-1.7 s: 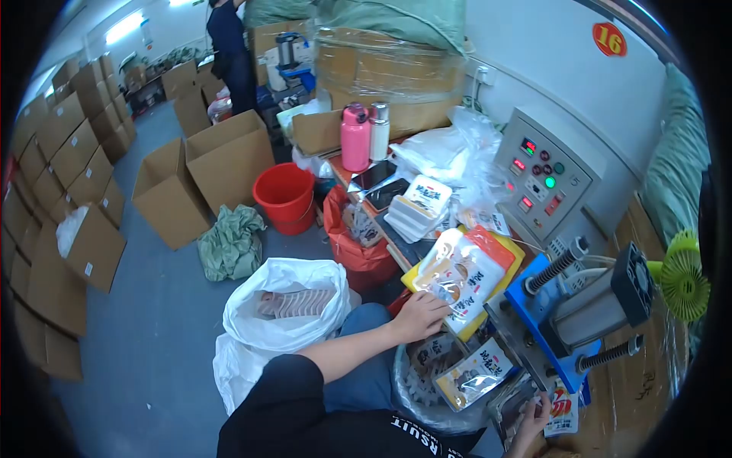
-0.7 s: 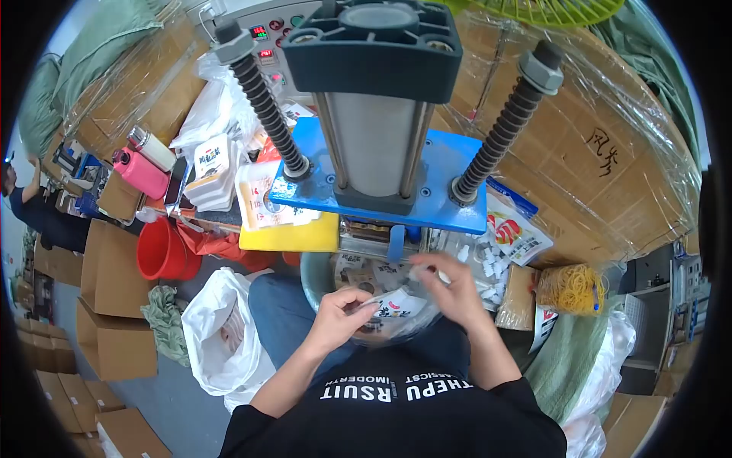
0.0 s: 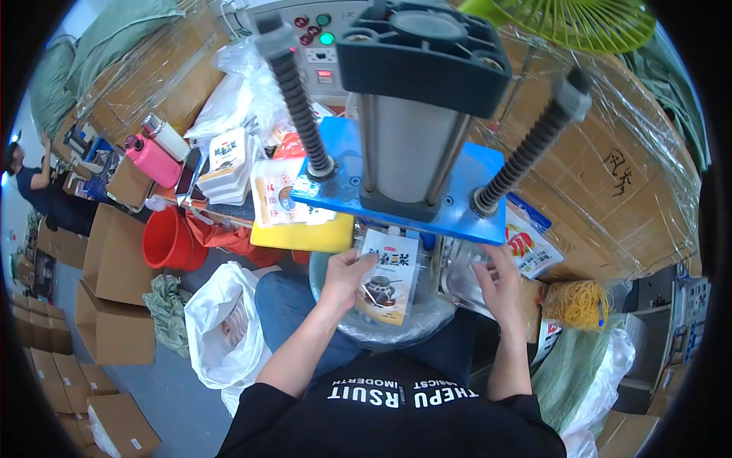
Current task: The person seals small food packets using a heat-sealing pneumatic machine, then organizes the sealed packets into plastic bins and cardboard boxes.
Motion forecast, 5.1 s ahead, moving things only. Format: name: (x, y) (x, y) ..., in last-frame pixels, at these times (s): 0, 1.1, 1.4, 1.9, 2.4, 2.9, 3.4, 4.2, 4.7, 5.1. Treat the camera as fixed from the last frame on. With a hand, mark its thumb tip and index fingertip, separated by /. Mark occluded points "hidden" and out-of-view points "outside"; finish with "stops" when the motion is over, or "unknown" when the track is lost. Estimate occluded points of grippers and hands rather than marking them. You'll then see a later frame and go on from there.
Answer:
printed soy milk pouch: (292, 195) (392, 304) (393, 302) (382, 277) (382, 277) hidden hidden hidden hidden hidden
printed soy milk pouch: hidden (293, 196) (293, 196) (293, 196) (310, 222) (389, 289) (385, 290) (381, 277) hidden hidden
printed soy milk pouch: hidden hidden hidden hidden hidden (299, 199) (299, 199) (312, 242) (388, 298) (385, 285)
white plastic spout: hidden (423, 286) (409, 245) hidden hidden hidden hidden hidden hidden hidden
white plastic spout: hidden hidden hidden hidden hidden (438, 276) (398, 237) hidden hidden hidden
white plastic spout: hidden hidden hidden hidden hidden hidden hidden (483, 269) (422, 284) (397, 235)
left hand: (375, 256)/(379, 255) (377, 310)/(378, 298) (386, 286)/(391, 282) (363, 246)/(356, 240) (308, 250)/(308, 236) (376, 299)/(377, 289) (380, 274)/(384, 270) (305, 261)/(310, 242) (381, 309)/(378, 302) (384, 272)/(388, 267)
right hand: (479, 266)/(480, 249) (422, 289)/(417, 276) (432, 281)/(442, 247) (486, 277)/(490, 255) (478, 262)/(479, 247) (438, 285)/(432, 262) (441, 277)/(449, 244) (483, 272)/(480, 257) (419, 292)/(415, 276) (456, 279)/(456, 258)

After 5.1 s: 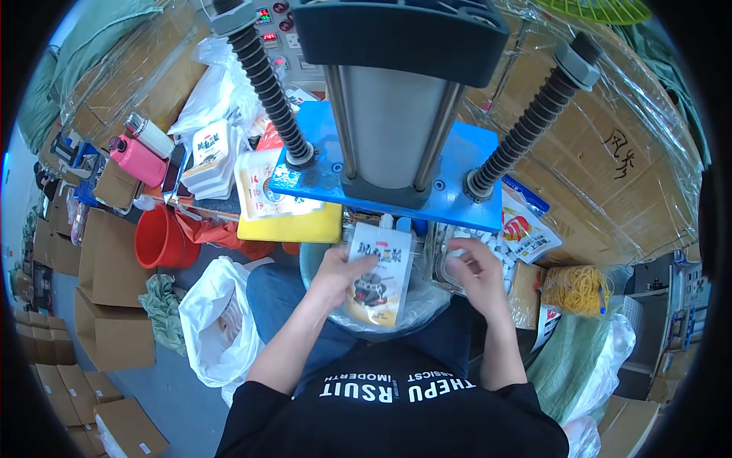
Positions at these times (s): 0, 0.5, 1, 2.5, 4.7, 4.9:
printed soy milk pouch: (376, 275) (375, 260) (375, 260) hidden hidden hidden
printed soy milk pouch: (280, 189) (269, 192) (349, 264) (377, 266) hidden hidden
printed soy milk pouch: hidden hidden (280, 191) (333, 253) hidden hidden
white plastic spout: hidden (465, 252) (429, 274) (384, 225) hidden hidden
left hand: (375, 262)/(379, 255) (305, 241)/(298, 215) (345, 281)/(344, 267) (333, 269)/(331, 259) (306, 240)/(296, 225) (361, 282)/(361, 272)
right hand: (451, 266)/(450, 245) (463, 256)/(465, 244) (431, 280)/(425, 264) (444, 272)/(439, 262) (469, 253)/(470, 247) (450, 289)/(447, 279)

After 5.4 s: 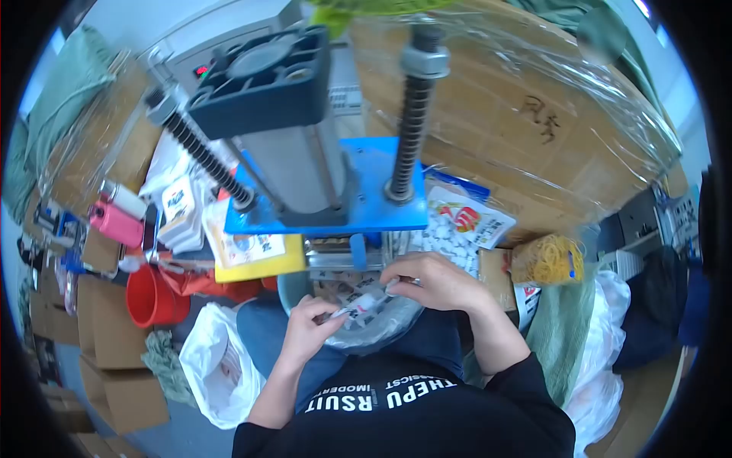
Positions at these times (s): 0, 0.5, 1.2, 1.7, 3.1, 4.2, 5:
printed soy milk pouch: (357, 307) (342, 299) (336, 283) (336, 283) hidden hidden hidden
printed soy milk pouch: (247, 240) (247, 240) (247, 240) (275, 259) (332, 283) hidden hidden
printed soy milk pouch: hidden hidden hidden hidden hidden (251, 247) (340, 287)
white plastic spout: (390, 286) (341, 246) hidden hidden hidden hidden hidden
white plastic spout: hidden hidden (425, 250) (419, 268) hidden hidden hidden
white plastic spout: hidden hidden hidden hidden hidden (420, 268) (338, 239)
left hand: (345, 318)/(340, 316) (332, 291)/(337, 287) (257, 254)/(240, 235) (268, 283)/(267, 271) (288, 257)/(288, 255) (261, 264)/(261, 260) (327, 273)/(333, 272)
right hand: (392, 290)/(387, 281) (400, 268)/(395, 247) (432, 264)/(428, 252) (423, 267)/(417, 253) (425, 268)/(421, 257) (426, 272)/(418, 263) (420, 267)/(416, 257)

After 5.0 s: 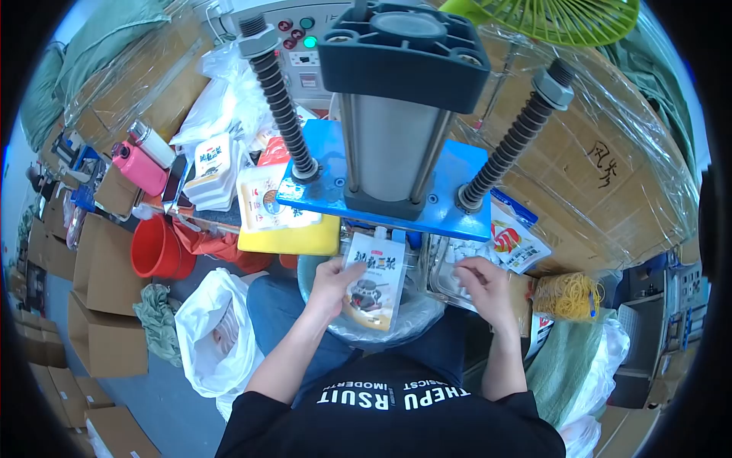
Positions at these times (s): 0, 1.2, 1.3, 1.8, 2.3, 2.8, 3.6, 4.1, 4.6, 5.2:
printed soy milk pouch: (280, 200) (365, 283) (382, 300) (374, 278) (369, 276) (369, 276) hidden hidden hidden hidden
printed soy milk pouch: hidden (285, 209) (285, 209) (285, 209) (285, 209) (288, 221) (379, 291) (383, 303) (372, 275) (372, 275)
printed soy milk pouch: hidden hidden hidden hidden hidden hidden (288, 205) (288, 205) (288, 205) (326, 244)
white plastic spout: hidden hidden hidden hidden hidden (472, 265) (440, 284) (396, 247) (388, 244) (379, 240)
left hand: (362, 265)/(367, 264) (353, 296)/(349, 288) (366, 307)/(359, 300) (367, 262)/(371, 261) (299, 250)/(293, 228) (282, 238)/(286, 225) (365, 301)/(366, 291) (381, 294)/(384, 287) (355, 254)/(352, 256) (308, 262)/(308, 251)
right hand: (458, 277)/(456, 266) (430, 291)/(426, 279) (417, 290)/(412, 281) (467, 274)/(467, 258) (463, 275)/(466, 263) (471, 271)/(471, 265) (436, 293)/(436, 276) (437, 279)/(439, 258) (465, 262)/(464, 255) (452, 278)/(449, 269)

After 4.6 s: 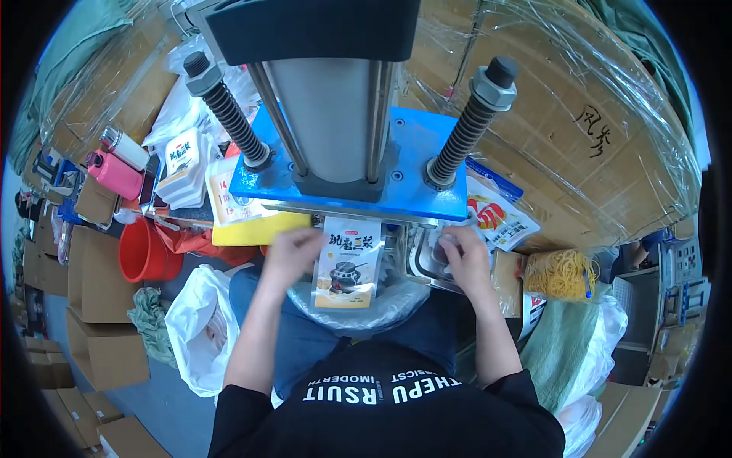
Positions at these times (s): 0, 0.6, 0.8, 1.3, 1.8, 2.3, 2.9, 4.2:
printed soy milk pouch: (238, 197) (289, 234) (350, 283) (350, 266) (348, 265) hidden hidden hidden
printed soy milk pouch: hidden hidden (248, 204) (248, 204) (248, 204) (322, 260) (347, 267) hidden
printed soy milk pouch: hidden hidden hidden hidden hidden (249, 195) (249, 195) (248, 210)
white plastic spout: hidden (430, 261) (394, 271) (354, 214) hidden hidden hidden hidden
white plastic spout: hidden hidden hidden hidden hidden (408, 261) (353, 214) hidden
left hand: (326, 241)/(325, 243) (278, 253)/(277, 242) (336, 295)/(336, 286) (339, 247)/(344, 244) (269, 242)/(262, 214) (313, 282)/(319, 267) (342, 248)/(347, 244) (256, 231)/(256, 226)
right hand: (446, 242)/(445, 234) (432, 261)/(428, 251) (401, 276)/(392, 264) (433, 245)/(432, 230) (451, 247)/(450, 230) (406, 271)/(403, 252) (446, 263)/(445, 253) (441, 247)/(444, 234)

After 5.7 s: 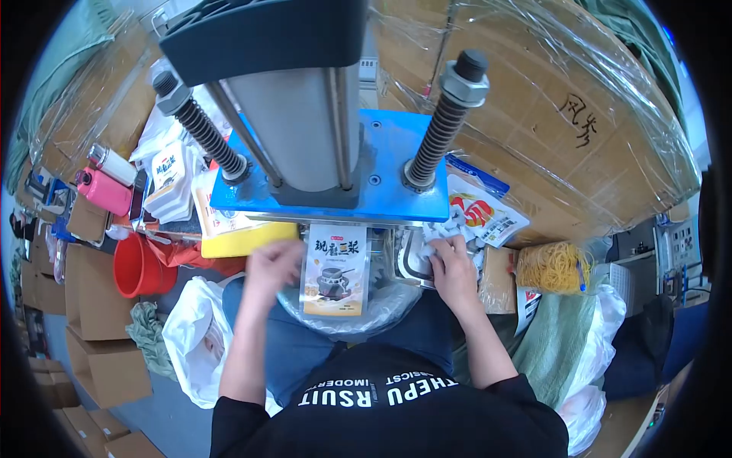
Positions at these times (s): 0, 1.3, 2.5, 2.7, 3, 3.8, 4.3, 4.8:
printed soy milk pouch: (226, 208) (335, 281) (339, 268) (338, 270) (336, 267) hidden hidden hidden
printed soy milk pouch: hidden (227, 210) (227, 210) (227, 210) (227, 210) (346, 309) (339, 272) (338, 268)
printed soy milk pouch: hidden hidden hidden hidden hidden (236, 214) (236, 214) (258, 243)
white plastic spout: hidden hidden hidden hidden (438, 236) (368, 272) hidden hidden
left hand: (296, 248)/(299, 246) (326, 298)/(330, 282) (330, 248)/(334, 244) (331, 247)/(335, 245) (257, 252)/(246, 224) (342, 311)/(341, 311) (329, 258)/(334, 254) (251, 265)/(251, 244)
right hand: (433, 261)/(434, 244) (410, 267)/(410, 265) (432, 265)/(428, 255) (416, 265)/(413, 253) (446, 248)/(442, 236) (369, 277)/(364, 260) (424, 253)/(424, 244) (450, 245)/(448, 230)

